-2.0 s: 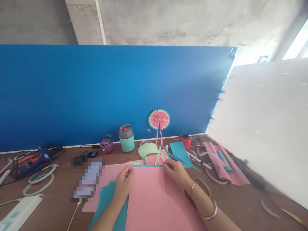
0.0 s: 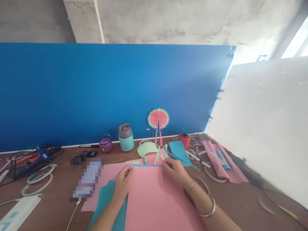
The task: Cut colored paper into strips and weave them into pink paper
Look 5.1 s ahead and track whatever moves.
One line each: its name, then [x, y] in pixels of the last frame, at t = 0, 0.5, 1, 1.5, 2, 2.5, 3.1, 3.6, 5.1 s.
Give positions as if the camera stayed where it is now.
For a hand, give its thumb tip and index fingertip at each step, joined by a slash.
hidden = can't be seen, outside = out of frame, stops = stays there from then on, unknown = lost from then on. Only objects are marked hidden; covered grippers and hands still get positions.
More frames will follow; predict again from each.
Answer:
pink paper sheet: [150, 196] [150, 196] [150, 196] [152, 204] [152, 207] [152, 208] [153, 209] [154, 207] [148, 198]
thin blue paper strip: [147, 166] [146, 166] [147, 166] [147, 169] [148, 171] [148, 173] [148, 174] [148, 175] [152, 165]
left hand: [135, 167]/[133, 175] [135, 167]/[134, 176] [136, 167]/[135, 176] [141, 176]/[144, 174] [143, 176]/[149, 177] [145, 179]/[149, 180] [144, 180]/[149, 181] [140, 176]/[142, 179] [130, 167]/[133, 168]
right hand: [164, 163]/[162, 168] [162, 164]/[160, 167] [163, 165]/[163, 171] [148, 176]/[151, 182] [146, 173]/[151, 182] [148, 177]/[151, 182] [151, 180]/[151, 183] [156, 180]/[155, 180] [167, 160]/[164, 162]

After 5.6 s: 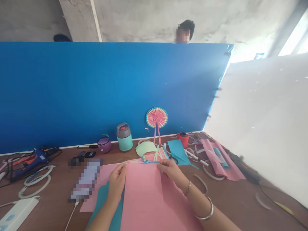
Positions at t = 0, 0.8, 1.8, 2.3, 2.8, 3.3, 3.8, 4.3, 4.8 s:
pink paper sheet: [142, 196] [150, 206] [150, 208] [150, 208] [150, 209] [154, 202] [159, 196] [157, 197] [156, 199]
thin blue paper strip: [150, 162] [141, 171] [142, 173] [142, 174] [142, 174] [141, 173] [127, 163] [137, 166] [138, 167]
left hand: [127, 165]/[129, 163] [143, 177]/[143, 181] [140, 177]/[142, 182] [140, 179]/[142, 182] [140, 177]/[141, 182] [134, 175]/[135, 181] [124, 163]/[125, 169] [139, 173]/[139, 172] [140, 174]/[141, 176]
right hand: [158, 166]/[162, 171] [150, 176]/[145, 178] [149, 177]/[144, 179] [149, 178]/[144, 180] [149, 178]/[144, 180] [158, 166]/[156, 170] [162, 161]/[163, 165] [159, 163]/[160, 167] [157, 164]/[160, 170]

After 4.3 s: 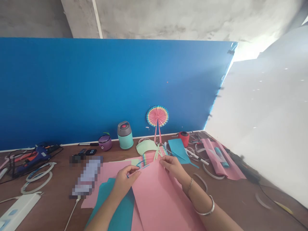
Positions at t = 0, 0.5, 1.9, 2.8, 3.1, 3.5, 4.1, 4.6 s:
pink paper sheet: [157, 195] [156, 197] [155, 194] [155, 191] [156, 191] [150, 202] [154, 199] [153, 198]
left hand: [139, 171]/[140, 170] [140, 172]/[141, 174] [137, 167]/[133, 175] [135, 166]/[137, 164] [133, 163]/[137, 163] [142, 174]/[143, 174] [137, 170]/[135, 177] [136, 175]/[140, 170]
right hand: [160, 161]/[161, 165] [158, 162]/[161, 168] [161, 159]/[160, 161] [160, 165]/[163, 167] [160, 165]/[163, 167] [155, 177]/[150, 181] [167, 175]/[162, 174] [167, 177]/[165, 178]

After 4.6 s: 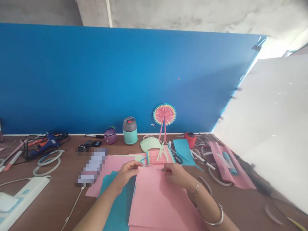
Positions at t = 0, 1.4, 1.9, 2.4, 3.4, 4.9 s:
pink paper sheet: [154, 196] [157, 196] [157, 196] [154, 196] [154, 195] [144, 155]
thin blue paper strip: [142, 161] [140, 162] [137, 157] [137, 158] [136, 157] hidden
left hand: [139, 171]/[143, 166] [141, 172]/[145, 165] [134, 166]/[136, 158] [145, 177]/[151, 172] [144, 176]/[149, 171] [132, 163]/[132, 158]
right hand: [170, 176]/[167, 177] [171, 174]/[170, 176] [170, 172]/[169, 176] [158, 176]/[152, 175] [158, 171]/[149, 164] [173, 160]/[167, 157]

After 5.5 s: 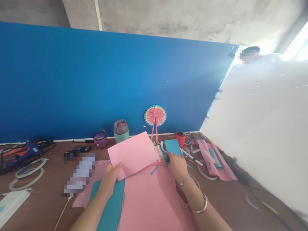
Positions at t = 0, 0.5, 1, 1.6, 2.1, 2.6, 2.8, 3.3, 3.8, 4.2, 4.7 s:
pink paper sheet: [133, 155] [129, 152] stops
black-handled scissors: [166, 156] [169, 153] [165, 154] [160, 160] stops
left hand: [124, 163]/[123, 157] [120, 160]/[120, 156] stops
right hand: [173, 161]/[168, 157] [175, 158]/[172, 152] [162, 155]/[160, 152] [159, 164]/[155, 162] stops

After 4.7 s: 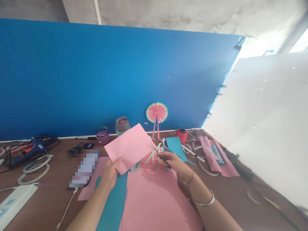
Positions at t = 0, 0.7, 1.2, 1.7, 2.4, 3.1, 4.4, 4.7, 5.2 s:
pink paper sheet: [129, 148] [129, 148] [129, 148] [129, 149] [131, 150] [133, 151] [135, 153] [136, 153] [138, 155]
left hand: [123, 156]/[122, 152] [123, 156]/[122, 152] [123, 156]/[122, 152] [123, 156]/[123, 152] [124, 157]/[124, 151] [125, 157]/[124, 152] [127, 160]/[127, 154] [128, 160]/[128, 154] [129, 161]/[129, 155]

